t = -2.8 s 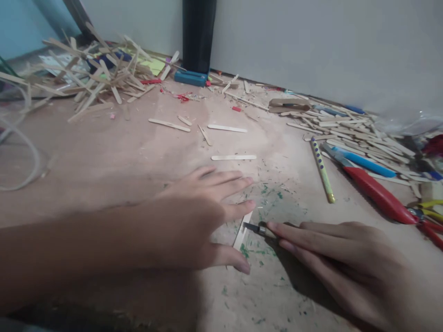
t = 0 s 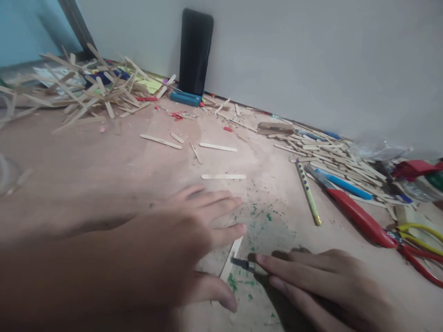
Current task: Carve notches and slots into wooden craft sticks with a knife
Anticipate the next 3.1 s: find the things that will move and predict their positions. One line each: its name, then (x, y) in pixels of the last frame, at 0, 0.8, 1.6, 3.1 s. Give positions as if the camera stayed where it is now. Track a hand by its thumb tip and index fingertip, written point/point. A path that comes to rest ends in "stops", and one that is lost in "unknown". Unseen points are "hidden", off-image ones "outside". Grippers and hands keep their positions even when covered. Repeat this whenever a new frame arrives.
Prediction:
craft knife with pale handle: (251, 267) (255, 265) hidden (216, 166)
slotted wooden craft stick: (231, 258) (230, 256) (235, 253) (190, 149)
left hand: (236, 309)/(243, 230) (226, 303)/(248, 231) (229, 288)/(249, 214) (195, 148)/(188, 158)
right hand: (275, 270)/(235, 267) (273, 266)/(252, 292) unknown

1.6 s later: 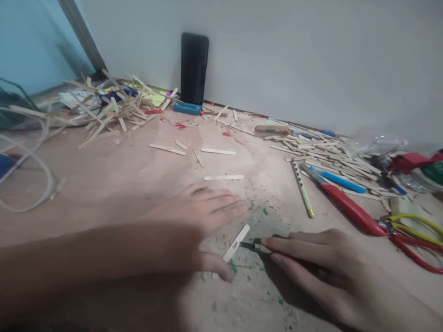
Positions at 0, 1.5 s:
slotted wooden craft stick: (236, 243) (193, 155)
left hand: (232, 274)/(248, 209) (197, 153)/(192, 162)

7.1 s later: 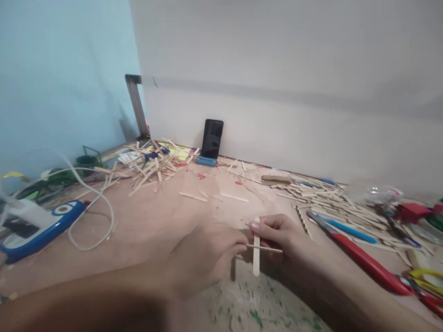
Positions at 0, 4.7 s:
slotted wooden craft stick: (256, 246) (273, 300)
plain wooden craft stick: (262, 248) (258, 233)
left hand: (239, 243)/(246, 257) (241, 287)/(250, 318)
right hand: (243, 219)/(251, 237) (311, 316)/(284, 313)

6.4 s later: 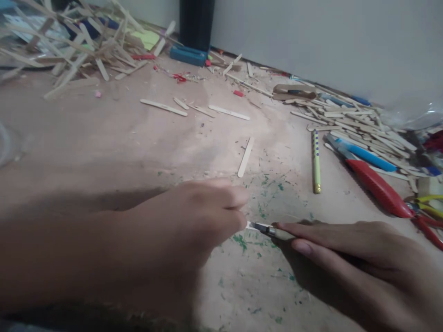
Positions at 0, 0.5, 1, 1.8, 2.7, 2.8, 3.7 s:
left hand: (217, 213)/(221, 244) (197, 222)/(207, 243) (205, 221)/(217, 244) (203, 223)/(220, 244) (207, 216)/(223, 239) (209, 216)/(223, 240) (212, 210)/(216, 239)

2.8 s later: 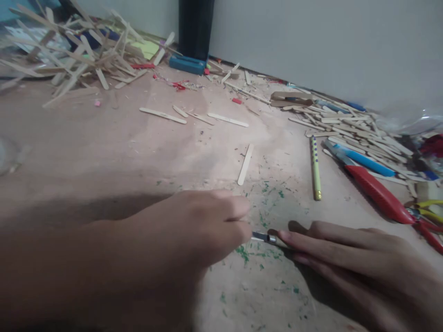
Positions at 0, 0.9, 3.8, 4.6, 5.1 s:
left hand: (210, 226)/(226, 252) (214, 219)/(218, 250) (245, 271)/(259, 211) (250, 278)/(261, 211) (248, 278)/(258, 210)
right hand: (301, 252)/(261, 235) (301, 250)/(263, 244) unknown

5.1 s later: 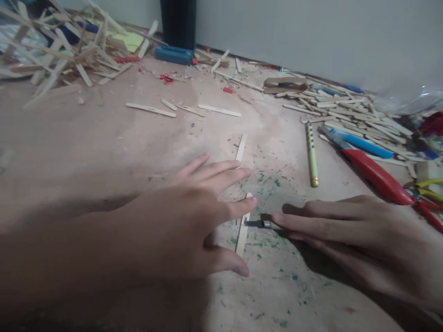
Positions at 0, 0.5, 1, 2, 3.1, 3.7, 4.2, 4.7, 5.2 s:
slotted wooden craft stick: (244, 227) (244, 226) (245, 226) (246, 226) (245, 226) (244, 221) (247, 220) stops
left hand: (246, 270)/(253, 202) (246, 269)/(257, 202) (244, 267)/(260, 203) (244, 266)/(256, 204) (244, 264)/(258, 201) (230, 237)/(256, 193) unknown
right hand: (295, 224)/(257, 223) (303, 221)/(264, 220) (306, 225)/(265, 226) (306, 224)/(254, 221) (295, 223)/(251, 224) (293, 221)/(254, 218) (295, 222)/(259, 217) (291, 219)/(255, 215) (292, 220)/(255, 218)

